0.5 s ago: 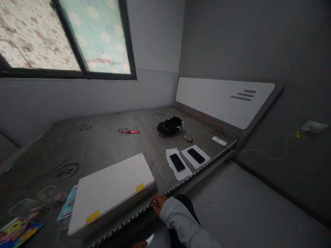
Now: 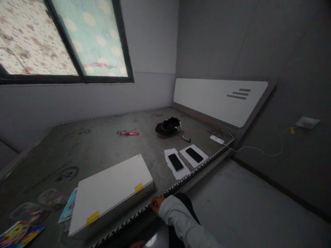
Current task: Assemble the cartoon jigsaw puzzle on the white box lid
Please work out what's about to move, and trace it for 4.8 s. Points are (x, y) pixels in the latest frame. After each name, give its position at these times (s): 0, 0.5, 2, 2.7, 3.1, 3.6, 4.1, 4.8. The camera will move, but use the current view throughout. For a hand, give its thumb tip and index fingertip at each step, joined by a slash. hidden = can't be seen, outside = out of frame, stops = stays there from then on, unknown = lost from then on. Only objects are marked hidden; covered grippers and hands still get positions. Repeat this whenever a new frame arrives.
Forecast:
clear plastic jar: (53, 198) (53, 198) (53, 198) (50, 196) (88, 179) (145, 198) (130, 177) (125, 180)
right hand: (153, 207)/(151, 207) (149, 210)/(151, 209) (149, 204)/(150, 206) (150, 202)/(151, 204) (147, 202)/(148, 200) (141, 207)/(149, 187) (130, 186)/(129, 174) (129, 182)/(124, 173)

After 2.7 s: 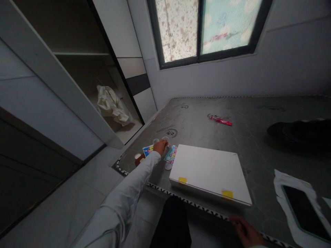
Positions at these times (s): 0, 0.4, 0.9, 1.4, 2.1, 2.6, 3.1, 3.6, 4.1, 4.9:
clear plastic jar: (166, 143) (191, 150) (249, 230) (224, 175) (214, 171) (211, 171) (210, 167) (208, 166) (210, 165) (220, 163)
left hand: (169, 144)/(168, 144) (189, 148)/(191, 148) (248, 234)/(256, 229) (196, 209)/(202, 210) (194, 218)/(199, 224) (194, 218)/(199, 224) (194, 218)/(199, 224) (194, 217)/(199, 223) stops
right hand: (234, 221)/(231, 221) (236, 223)/(234, 218) (235, 229)/(252, 215) (222, 185)/(225, 172) (219, 178)/(216, 164) (214, 172)/(215, 164) (210, 168)/(212, 161) (208, 164)/(209, 158) (209, 161)/(210, 155) (220, 161)/(220, 155)

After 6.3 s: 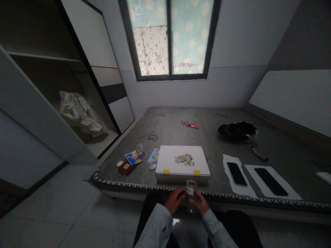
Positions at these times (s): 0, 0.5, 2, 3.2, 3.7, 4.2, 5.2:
clear plastic jar: (191, 195) (190, 193) hidden (147, 153) stops
light blue cartoon picture card: (154, 156) (154, 156) (154, 156) (154, 156) (154, 156) (154, 156) (156, 150)
left hand: (187, 195)/(188, 192) (191, 202)/(186, 192) unknown
right hand: (190, 201)/(191, 192) (187, 200)/(188, 191) (185, 202)/(183, 203) stops

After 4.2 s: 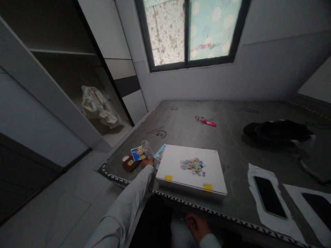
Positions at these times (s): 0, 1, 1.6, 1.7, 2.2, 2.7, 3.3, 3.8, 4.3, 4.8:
light blue cartoon picture card: (160, 152) (161, 149) (169, 132) (173, 133) (190, 150) stops
left hand: (152, 158)/(149, 157) (160, 152)/(158, 151) (161, 140)/(160, 139) (164, 138)/(164, 137) (179, 148)/(177, 147) (189, 152)/(189, 151) (199, 171)/(200, 160) (190, 162)/(191, 156) (181, 160)/(184, 158) (180, 164)/(181, 164)

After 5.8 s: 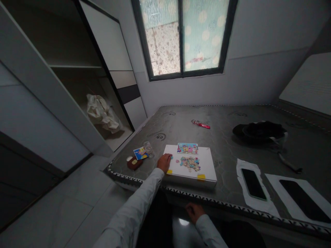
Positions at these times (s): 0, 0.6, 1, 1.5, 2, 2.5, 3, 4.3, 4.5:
left hand: (171, 157)/(172, 156) (169, 157)/(171, 156) (169, 160)/(173, 156) (168, 160)/(173, 156) (177, 164)/(177, 162) (176, 164)/(176, 158) (175, 163)/(175, 157) (173, 161)/(172, 158) (176, 164)/(175, 162)

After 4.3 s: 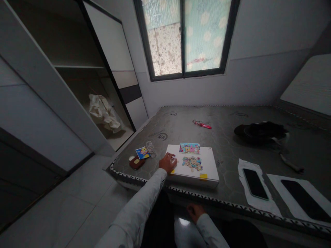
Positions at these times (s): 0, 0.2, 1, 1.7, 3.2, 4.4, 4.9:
blue jigsaw piece: hidden hidden (174, 157) (173, 157) (175, 155) hidden (167, 160)
left hand: (176, 160)/(175, 157) (179, 163)/(178, 161) (174, 157)/(175, 157) (175, 160)/(174, 155) (168, 163)/(170, 157) (172, 163)/(170, 156) (163, 166)/(165, 158)

